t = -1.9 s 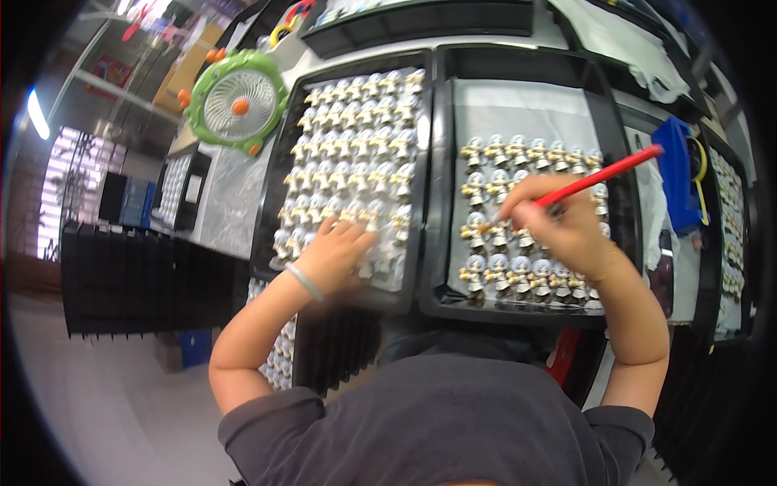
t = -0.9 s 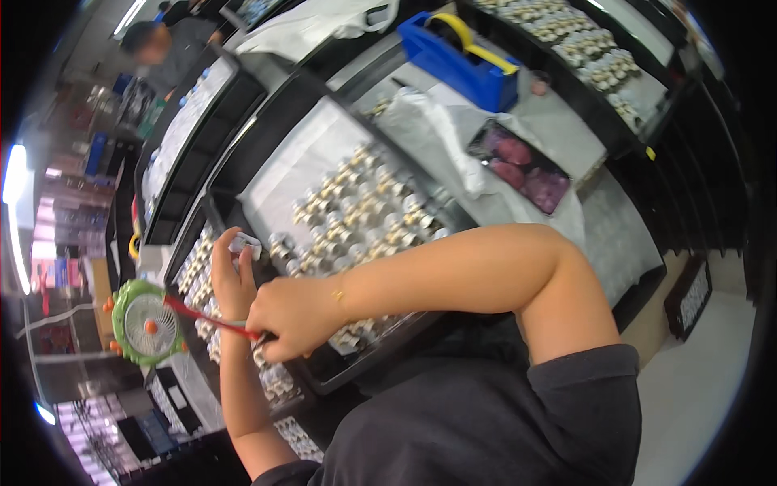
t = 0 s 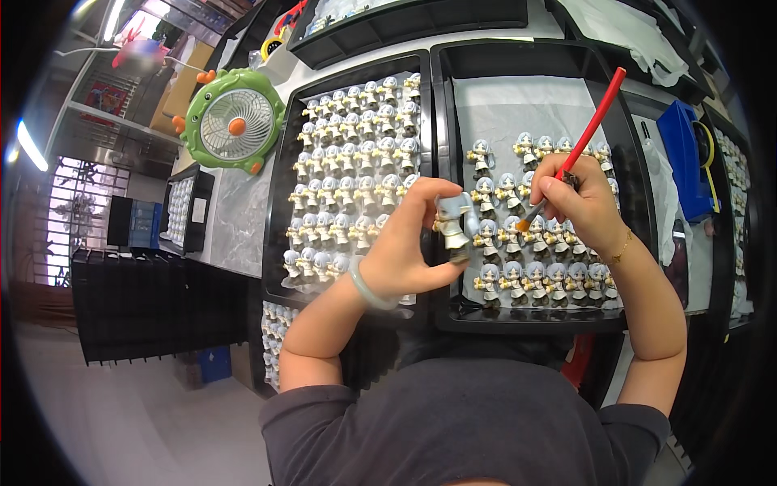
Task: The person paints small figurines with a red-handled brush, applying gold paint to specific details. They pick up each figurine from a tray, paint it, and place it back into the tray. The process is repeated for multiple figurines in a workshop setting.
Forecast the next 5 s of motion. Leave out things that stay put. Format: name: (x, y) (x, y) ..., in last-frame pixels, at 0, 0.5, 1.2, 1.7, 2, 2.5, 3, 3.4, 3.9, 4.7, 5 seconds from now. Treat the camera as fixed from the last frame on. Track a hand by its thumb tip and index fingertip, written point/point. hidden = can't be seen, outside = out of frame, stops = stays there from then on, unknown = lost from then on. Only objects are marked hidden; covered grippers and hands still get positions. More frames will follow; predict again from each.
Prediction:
red-handled paintbrush: (580, 146) (558, 203) (572, 154) (559, 163) (568, 151) (557, 123) (434, 113) (398, 130) (399, 165) (286, 211) (221, 188)
black tray full of figurines: (352, 182) (352, 182) (352, 182) (352, 182) (352, 182) (354, 196) (318, 237) (330, 238) (298, 253) (205, 220) (172, 209)
small white-and-gold figurine: (454, 226) (460, 240) (420, 272) (399, 288) (388, 301) (397, 281) (328, 333) (310, 335) (265, 341) hidden hidden
left hand: (454, 259)/(460, 189) (471, 270)/(458, 212) (391, 280)/(401, 226) (392, 297)/(395, 259) (360, 336)/(346, 332) (345, 297)/(342, 286) (282, 320)/(277, 309) (259, 310)/(256, 297) (243, 317)/(241, 318) (188, 261)/(169, 277) (188, 259)/(172, 269)
right hand: (543, 179)/(541, 199) (515, 219)/(500, 215) (530, 177)/(534, 181) (520, 194)/(524, 196) (526, 187)/(530, 195) (535, 160)/(517, 143) (458, 137)/(452, 144) (412, 148)/(426, 144) (408, 206)/(420, 198) (282, 239)/(294, 239) (213, 213)/(222, 211)

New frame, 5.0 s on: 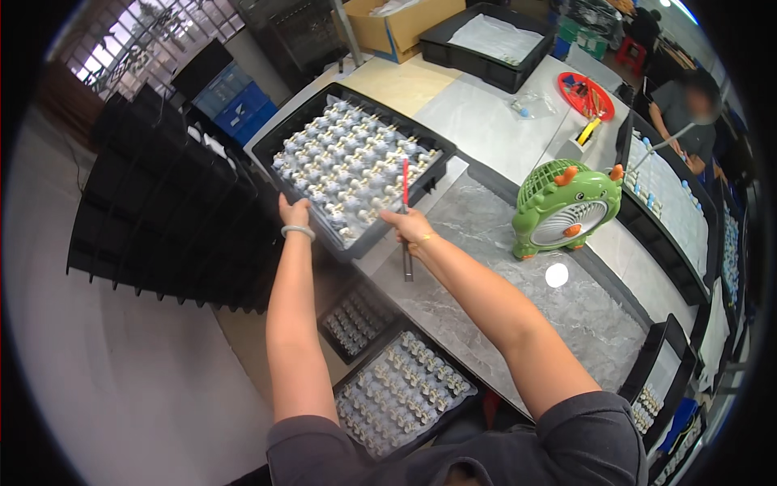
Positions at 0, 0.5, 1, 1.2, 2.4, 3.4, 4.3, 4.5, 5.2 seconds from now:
red-handled paintbrush: (406, 200) (382, 178) (350, 241) (411, 319) (645, 421) (664, 423) (655, 433) (655, 441) (655, 439)
black tray full of figurines: (350, 168) (350, 155) (342, 143) (333, 141) stops
partly filled black tray: (656, 383) (656, 383) (656, 383) (656, 383) (609, 427) (615, 414) (598, 427) (599, 436) (602, 433)
small white-and-gold figurine: (595, 387) (595, 387) (595, 387) (595, 387) (595, 387) (595, 387) (595, 387) (595, 387) (617, 411)
left hand: (305, 203)/(282, 191) (291, 190)/(274, 180) (291, 169)/(285, 169) (286, 166)/(278, 165) (426, 407)/(425, 399) (470, 401)/(473, 385) (462, 422)/(472, 412) (434, 455)/(435, 448) (592, 377)/(600, 365)
right hand: (379, 212)/(386, 218) (359, 191)/(370, 202) (359, 269)/(366, 271) (414, 344)/(421, 347) (645, 436)/(664, 421) (653, 436)/(673, 421) (638, 453)/(665, 433) (636, 462)/(663, 442) (635, 459)/(662, 438)

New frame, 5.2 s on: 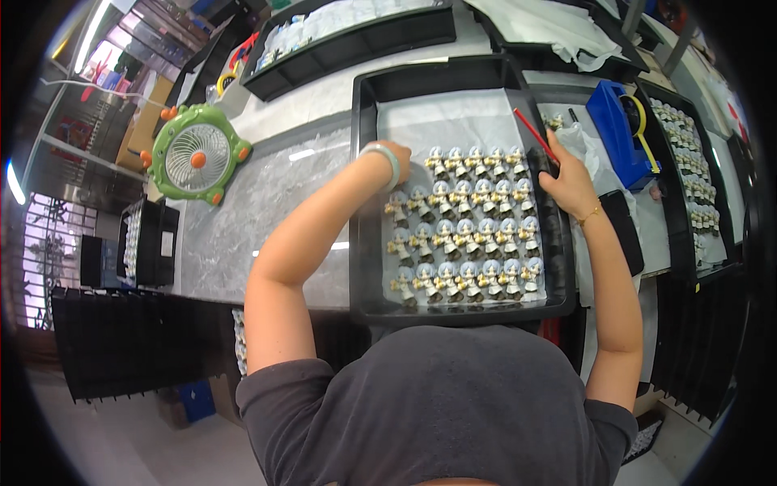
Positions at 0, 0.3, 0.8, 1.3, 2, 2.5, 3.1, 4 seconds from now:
red-handled paintbrush: (538, 139) (538, 144) (566, 128) (549, 156) (549, 188) (544, 195) (474, 247) (497, 224)
small white-and-gold figurine: (404, 161) (409, 155) (395, 210) (410, 199) (438, 207) (429, 183) (393, 116) (381, 112)
left hand: (397, 174)/(398, 160) (409, 153)/(420, 129) (414, 269)/(396, 173) (433, 246)/(410, 167) (445, 247)/(444, 191) (430, 214)/(428, 160) (382, 133)/(382, 105) (423, 153)/(432, 145)
right hand: (545, 173)/(548, 129) (544, 178)/(547, 134) (552, 138)/(511, 139) (540, 153)/(507, 163) (541, 194)/(511, 200) (492, 196)/(499, 208) (449, 240)/(465, 237) (461, 228)/(472, 229)

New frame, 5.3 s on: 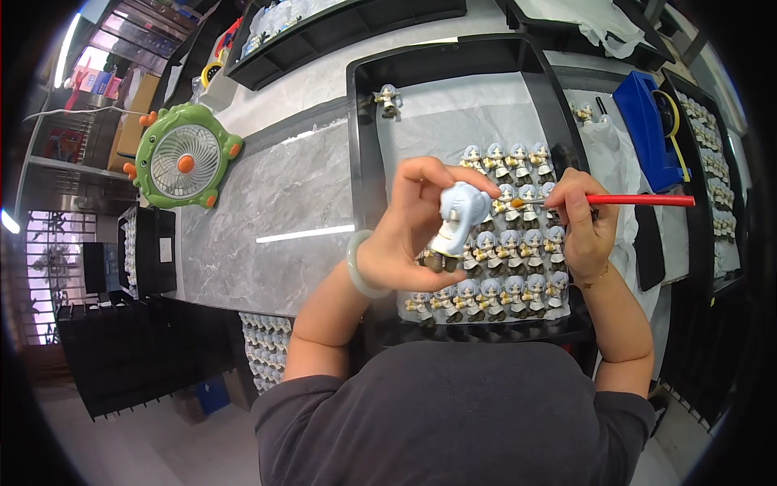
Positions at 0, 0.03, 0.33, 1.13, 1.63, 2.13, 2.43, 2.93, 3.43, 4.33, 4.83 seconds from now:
red-handled paintbrush: (605, 199) (604, 200) (605, 199) (592, 217) (531, 236) (505, 264) (502, 267) (534, 272) (620, 216) (610, 211) (611, 211)
small white-and-gold figurine: (455, 225) (459, 227) (479, 237) (450, 175) (418, 96) (406, 99) stops
small white-and-gold figurine: (472, 160) (472, 160) (472, 160) (472, 160) (472, 160) (472, 160) (472, 160) (469, 159) (480, 196) (479, 224) (479, 218)
left hand: (465, 283)/(454, 182) (469, 280)/(459, 185) (482, 265)/(490, 203) (450, 205)/(442, 147) (415, 116)/(415, 79) (406, 120)/(401, 81) (400, 116)/(402, 82) (461, 151)/(459, 137) (467, 255)/(477, 144) (470, 271)/(486, 184) (488, 257)/(471, 195)
right hand: (569, 189)/(552, 205) (570, 189)/(552, 205) (571, 188)/(552, 204) (534, 214)/(536, 223) (497, 239)/(506, 240) (483, 258)/(494, 258) (481, 260)/(493, 259) (493, 262)/(505, 260) (579, 194)/(563, 208) (569, 195)/(555, 209) (569, 196)/(556, 210)

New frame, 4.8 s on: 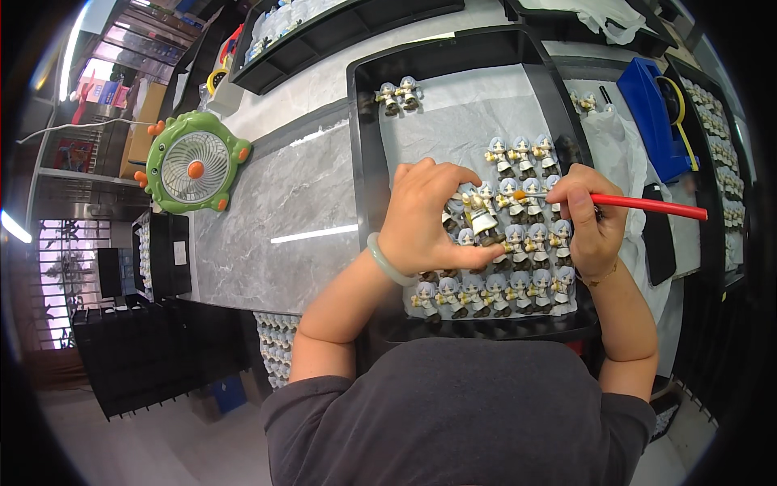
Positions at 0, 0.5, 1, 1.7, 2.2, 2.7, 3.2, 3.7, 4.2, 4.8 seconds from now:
red-handled paintbrush: (613, 202) (581, 220) (526, 246) (496, 281) (596, 203) (589, 195) (587, 194) (590, 195) (572, 227) (543, 266)
small white-and-gold figurine: (478, 213) (441, 140) (434, 89) stops
small white-and-gold figurine: (498, 154) (498, 154) (498, 154) (504, 150) (479, 164) (470, 216) (470, 217) (476, 230) (443, 73) (446, 85)
left hand: (491, 252)/(472, 190) (458, 165)/(441, 117) (428, 108)/(423, 73) (497, 151)/(485, 130) (444, 161)/(462, 120) (463, 269)/(455, 165) (473, 247)/(473, 177) (477, 259)/(474, 195) (455, 97)/(434, 56) (450, 104)/(439, 68)
right hand: (569, 188)/(557, 202) (523, 209)/(527, 215) (493, 234)/(503, 234) (476, 266)/(495, 257) (539, 195)/(538, 204) (538, 188)/(531, 198) (541, 187)/(535, 198) (543, 188)/(536, 199) (520, 220)/(525, 225) (501, 243)/(511, 247)

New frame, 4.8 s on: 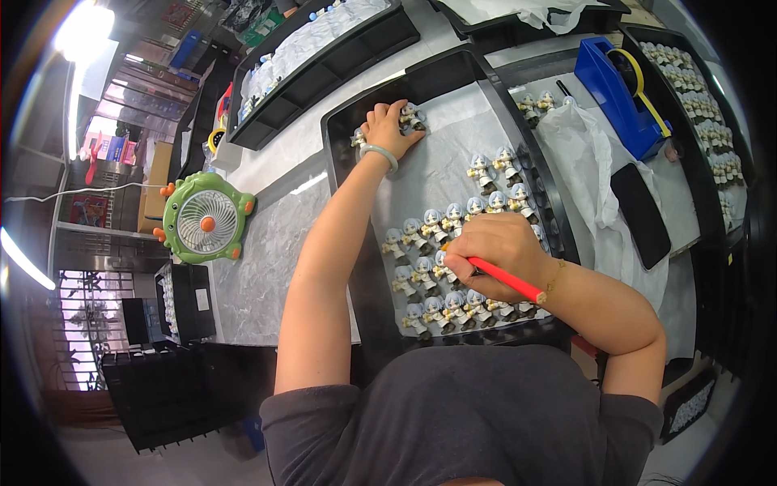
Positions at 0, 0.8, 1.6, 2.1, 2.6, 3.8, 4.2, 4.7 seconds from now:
red-handled paintbrush: (495, 272) (486, 277) (485, 286) (533, 205) (527, 201) (529, 199) (528, 198) (522, 190)
small white-and-gold figurine: (481, 171) (481, 171) (462, 162) (406, 231) (418, 246) (444, 244) (447, 244) (447, 256)
left hand: (421, 135)/(405, 103) (421, 134)/(407, 103) (464, 151)/(458, 142) (414, 286)/(402, 171) (427, 293)/(410, 203) (460, 271)/(430, 220) (456, 269)/(432, 217) (443, 273)/(438, 214)
right hand: (450, 257)/(460, 259) (442, 266)/(460, 258) (444, 273)/(455, 269) (471, 221)/(473, 231) (474, 216)/(475, 225) (478, 212)/(479, 224) (478, 211)/(479, 223) (474, 207)/(475, 219)

